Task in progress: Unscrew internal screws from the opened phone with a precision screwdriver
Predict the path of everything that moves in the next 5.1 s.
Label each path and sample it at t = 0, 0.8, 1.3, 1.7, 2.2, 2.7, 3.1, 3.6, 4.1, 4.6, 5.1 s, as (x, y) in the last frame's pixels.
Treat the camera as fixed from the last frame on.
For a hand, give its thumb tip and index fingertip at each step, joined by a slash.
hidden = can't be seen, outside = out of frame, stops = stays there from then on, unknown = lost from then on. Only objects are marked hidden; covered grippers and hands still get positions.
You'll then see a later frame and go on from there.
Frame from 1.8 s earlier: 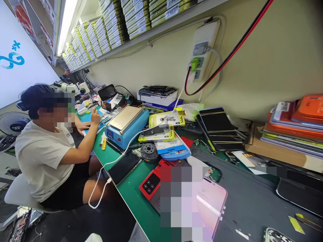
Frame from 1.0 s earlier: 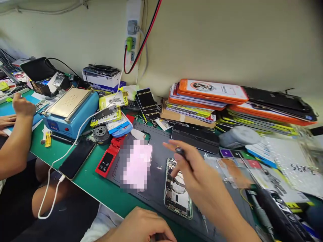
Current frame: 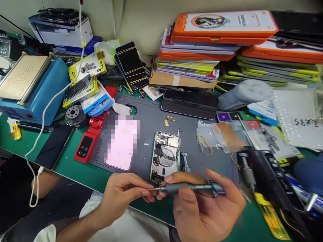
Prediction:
gray precision screwdriver: (187, 189) (185, 183) (183, 182) (182, 181) (214, 190) (175, 170) (170, 168) (169, 166) (174, 172) (174, 167) (176, 165)
left hand: (152, 192)/(153, 189) (150, 191)/(153, 187) (149, 190)/(152, 188) (150, 192)/(152, 191) (149, 196)/(155, 211) (149, 195)/(156, 211) (150, 196)/(156, 212) (147, 185)/(150, 182) (139, 157)/(144, 159) (153, 173)/(155, 175) (152, 172)/(158, 172)
right hand: (184, 184)/(204, 174) (186, 180)/(201, 171) (187, 181)/(200, 169) (184, 180)/(197, 169) (218, 191)/(270, 180) (170, 171)/(181, 159) (166, 169)/(176, 158) (175, 171)/(177, 160) (178, 172)/(173, 157) (179, 169)/(171, 156) unknown

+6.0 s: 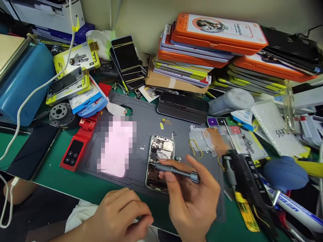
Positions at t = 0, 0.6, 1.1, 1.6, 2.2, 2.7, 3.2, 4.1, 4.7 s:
gray precision screwdriver: (174, 170) (185, 187) (183, 186) (179, 185) (190, 195) (181, 193) (180, 194) (210, 210) (248, 231)
left hand: (147, 213)/(148, 217) (154, 205)/(159, 203) (153, 206)/(159, 206) (155, 216)/(162, 204) (152, 195)/(152, 176) (149, 192)/(152, 177) (143, 191)/(152, 177) (136, 160)/(141, 162) (169, 203)/(165, 203)
right hand: (169, 174)/(192, 158) (188, 184)/(202, 168) (186, 185)/(195, 166) (185, 180)/(190, 163) (174, 191)/(213, 192) (171, 195)/(196, 194) (180, 193)/(194, 190) unknown

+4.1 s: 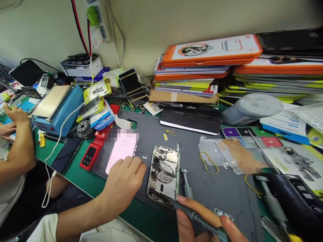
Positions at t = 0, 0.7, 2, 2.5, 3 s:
gray precision screwdriver: (191, 213) (218, 233) (215, 230) (210, 225) (205, 220)
left hand: (139, 166)/(143, 169) (159, 205)/(159, 208) (160, 210)/(161, 208) (160, 211)/(162, 210) (143, 216)/(145, 217)

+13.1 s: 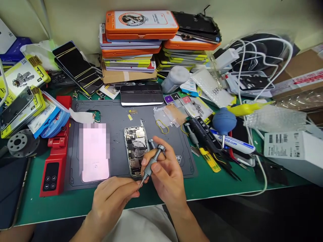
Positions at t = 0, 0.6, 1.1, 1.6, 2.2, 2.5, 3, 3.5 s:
left hand: (134, 190)/(139, 186) (130, 174)/(132, 164) (126, 169)/(131, 162) (127, 171)/(131, 162) (126, 171)/(131, 164) (128, 171)/(132, 163) (130, 172)/(132, 164) (131, 171)/(132, 163)
right hand: (153, 161)/(154, 139) (149, 163)/(163, 158) (144, 161)/(152, 151) (154, 161)/(153, 153) (151, 166)/(150, 154) (150, 162)/(148, 153) stops

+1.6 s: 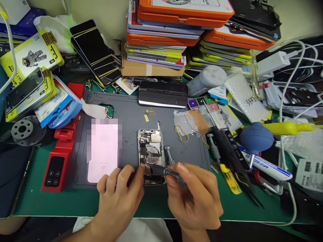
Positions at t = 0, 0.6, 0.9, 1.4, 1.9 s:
right hand: (173, 173)/(184, 168) (169, 178)/(182, 169) (167, 172)/(178, 167) stops

